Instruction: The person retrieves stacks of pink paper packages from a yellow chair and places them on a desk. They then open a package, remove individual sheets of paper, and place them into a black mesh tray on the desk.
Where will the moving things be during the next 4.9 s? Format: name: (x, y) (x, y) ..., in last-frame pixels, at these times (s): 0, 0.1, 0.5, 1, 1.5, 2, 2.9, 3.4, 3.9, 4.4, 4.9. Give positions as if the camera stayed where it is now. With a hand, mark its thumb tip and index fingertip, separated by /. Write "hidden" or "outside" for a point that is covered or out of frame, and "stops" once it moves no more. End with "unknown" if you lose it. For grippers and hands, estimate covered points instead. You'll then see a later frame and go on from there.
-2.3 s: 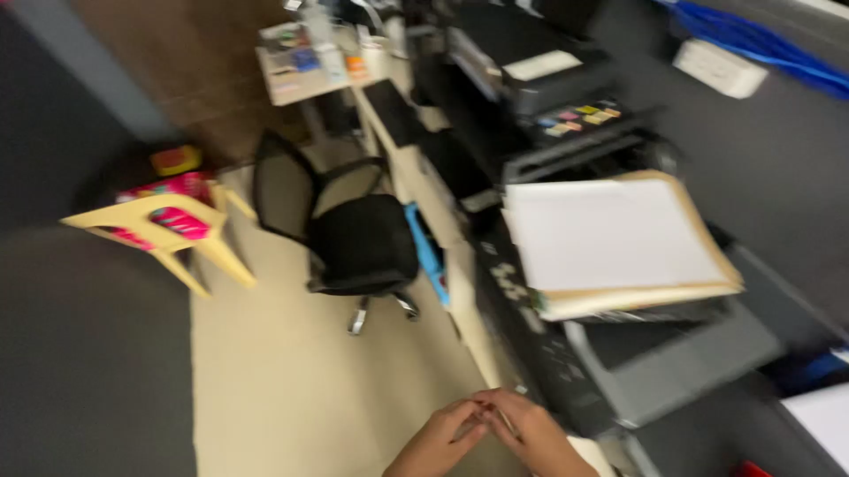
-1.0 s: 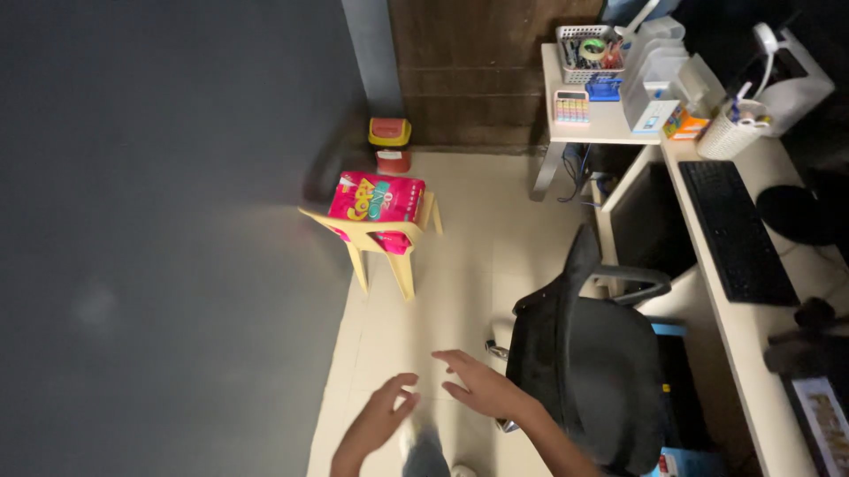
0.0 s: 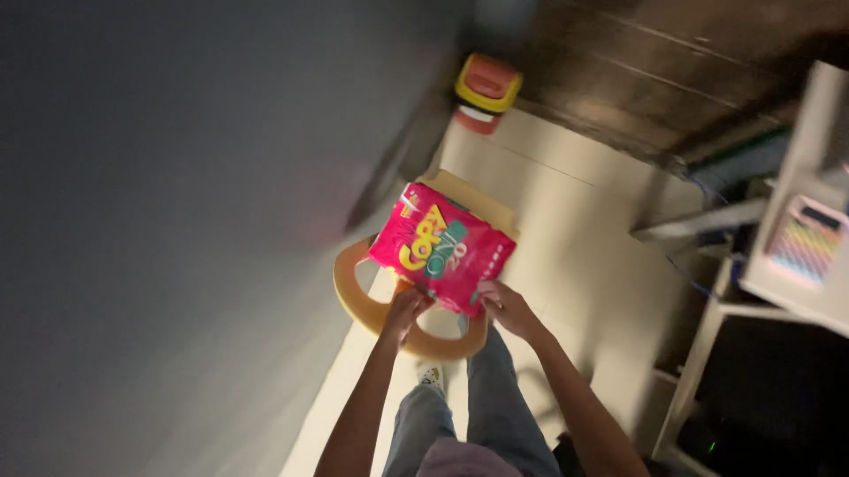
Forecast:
pink paper package with green label: (442, 248) (439, 239) (428, 228) (425, 219) (438, 229) (440, 232) (430, 227) (438, 228) (444, 235) (434, 232) (330, 271)
left hand: (421, 300)/(422, 291) (418, 294)/(416, 289) (412, 276)/(400, 262) (410, 262)/(412, 262) (419, 277)/(416, 287) (423, 266)/(419, 260) (415, 264)/(412, 267) (416, 265)/(426, 275) (421, 265)/(417, 273) (417, 273)/(408, 274) (332, 304)/(334, 316)
right hand: (484, 299)/(480, 284) (479, 273)/(479, 260) (457, 229)/(464, 203) (458, 236)/(468, 195) (463, 223)/(475, 218) (467, 229)/(476, 216) (453, 230)/(461, 222) (460, 224)/(470, 215) (465, 228)/(477, 232) (479, 227)/(490, 227) (406, 250)/(409, 239)

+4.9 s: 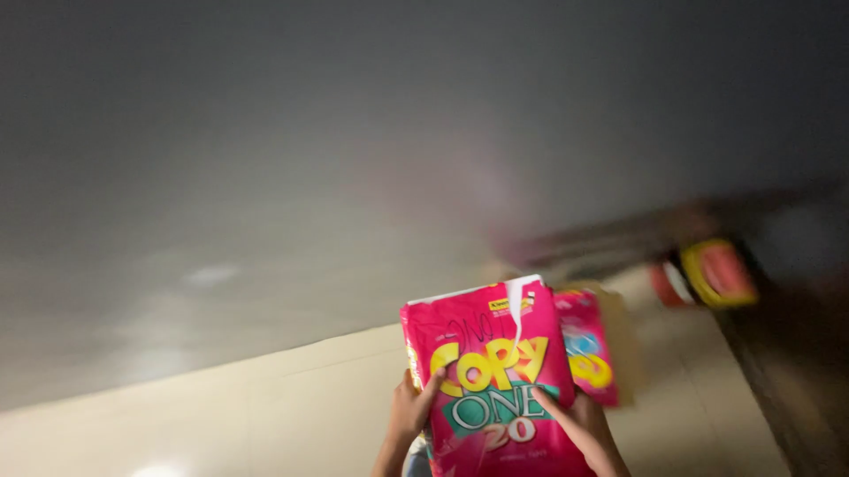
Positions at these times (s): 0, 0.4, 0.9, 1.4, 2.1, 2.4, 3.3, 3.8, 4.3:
pink paper package with green label: (491, 380) (369, 367) outside outside outside outside outside outside outside
left hand: (441, 372)/(427, 375) (358, 382)/(354, 388) (175, 471)/(197, 475) outside outside outside outside outside outside
right hand: (539, 394)/(544, 381) (464, 329)/(459, 306) (215, 367)/(230, 357) outside outside outside outside outside outside

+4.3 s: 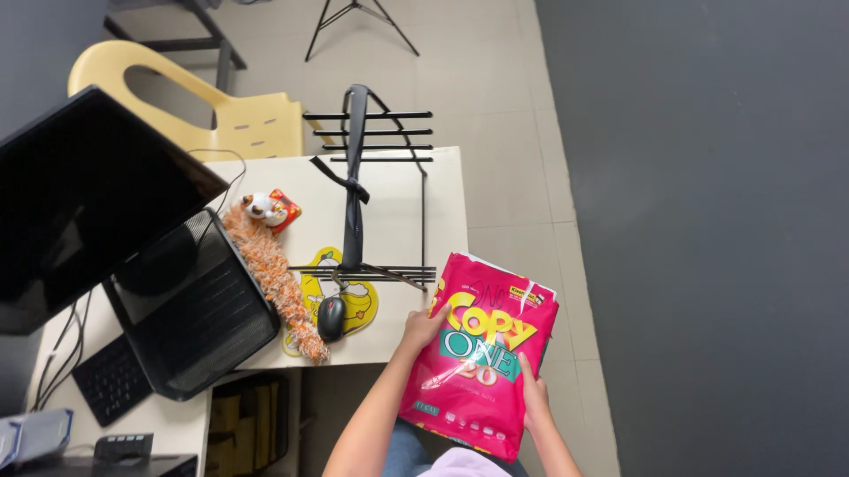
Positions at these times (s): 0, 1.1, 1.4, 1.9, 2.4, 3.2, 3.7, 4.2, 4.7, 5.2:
pink paper package with green label: (479, 354) (483, 320) (470, 314) (481, 326) (520, 331) (520, 331) (520, 331) (468, 300) stops
black wire tray rack: (369, 192) (394, 208) (386, 218) (403, 225) (440, 241) (406, 261) (388, 256) (314, 299) stops
left hand: (449, 307)/(439, 314) (424, 299)/(422, 304) (413, 312)/(412, 313) (354, 310)/(334, 306) (390, 313)/(386, 312) (393, 355)/(391, 355) (389, 366)/(390, 365) (441, 358)/(429, 354) (449, 369)/(440, 363) (472, 372)/(441, 346)
right hand: (523, 355)/(510, 357) (524, 321)/(512, 329) (511, 311)/(504, 327) (526, 325)/(562, 314) (469, 340)/(472, 327) (458, 310)/(455, 310) (474, 305)/(470, 298) (510, 320)/(527, 312) (504, 323)/(515, 319) (509, 333)/(532, 309)

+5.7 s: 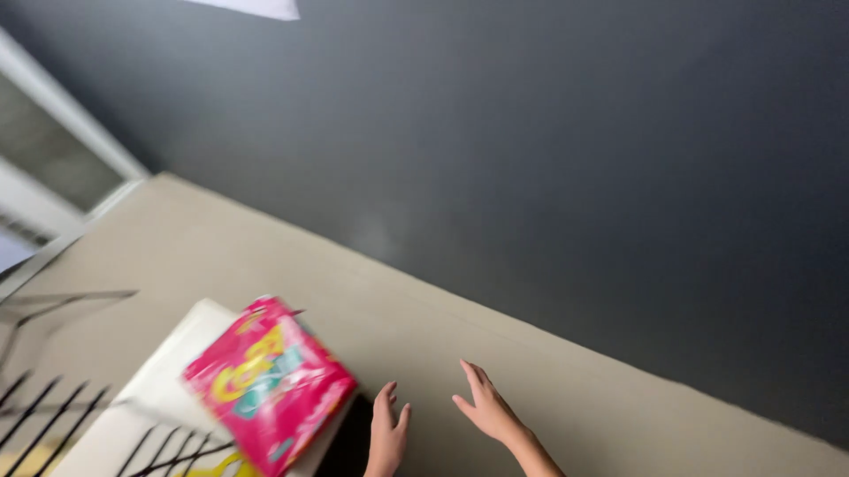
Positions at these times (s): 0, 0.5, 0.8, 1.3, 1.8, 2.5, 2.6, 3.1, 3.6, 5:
left hand: (408, 406)/(392, 381) (514, 441)/(522, 421) outside outside outside outside outside outside outside outside
right hand: (455, 397)/(464, 359) outside/(619, 459) outside outside outside outside outside outside outside outside

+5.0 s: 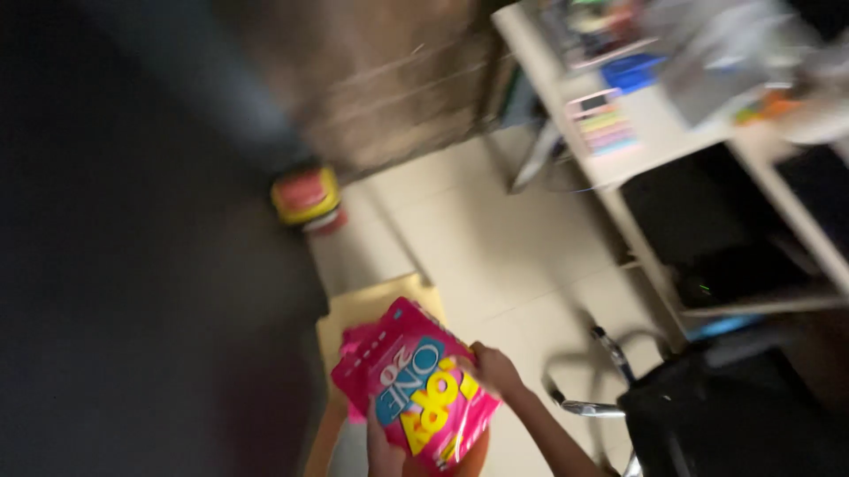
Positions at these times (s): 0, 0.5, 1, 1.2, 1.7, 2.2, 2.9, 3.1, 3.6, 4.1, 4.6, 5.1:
pink paper package with blue label: (418, 387) (597, 448) outside outside outside outside hidden hidden outside outside outside hidden
right hand: (454, 360)/(472, 356) outside/(662, 472) outside outside outside outside outside outside outside outside outside outside

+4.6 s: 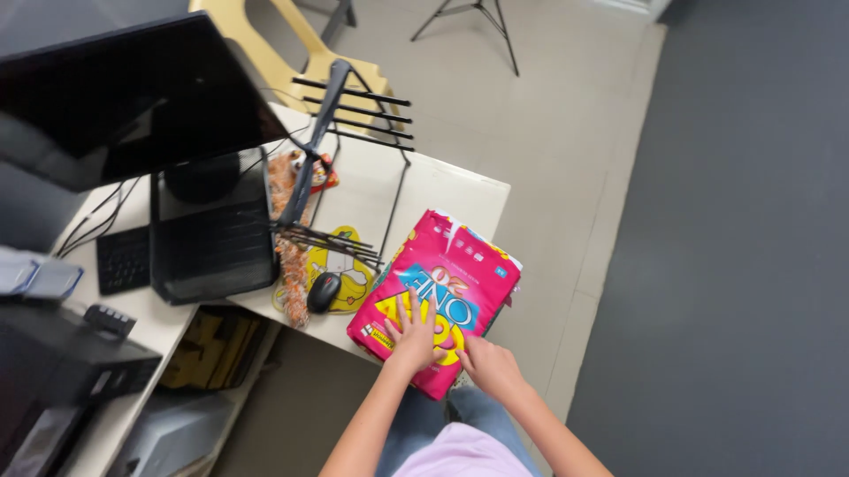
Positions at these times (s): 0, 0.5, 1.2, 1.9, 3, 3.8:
pink paper package with blue label: (435, 302) (483, 261) (464, 236) (446, 231) (466, 251) hidden
left hand: (444, 354)/(431, 296) (468, 324)/(465, 289) (471, 318)/(449, 270) (453, 314)/(433, 268) (358, 339)/(349, 319) (166, 374)/(154, 361)
right hand: (457, 352)/(469, 349) (475, 322)/(481, 285) (484, 264)/(488, 240) (495, 234)/(518, 200) (359, 320)/(339, 290) (186, 330)/(142, 314)

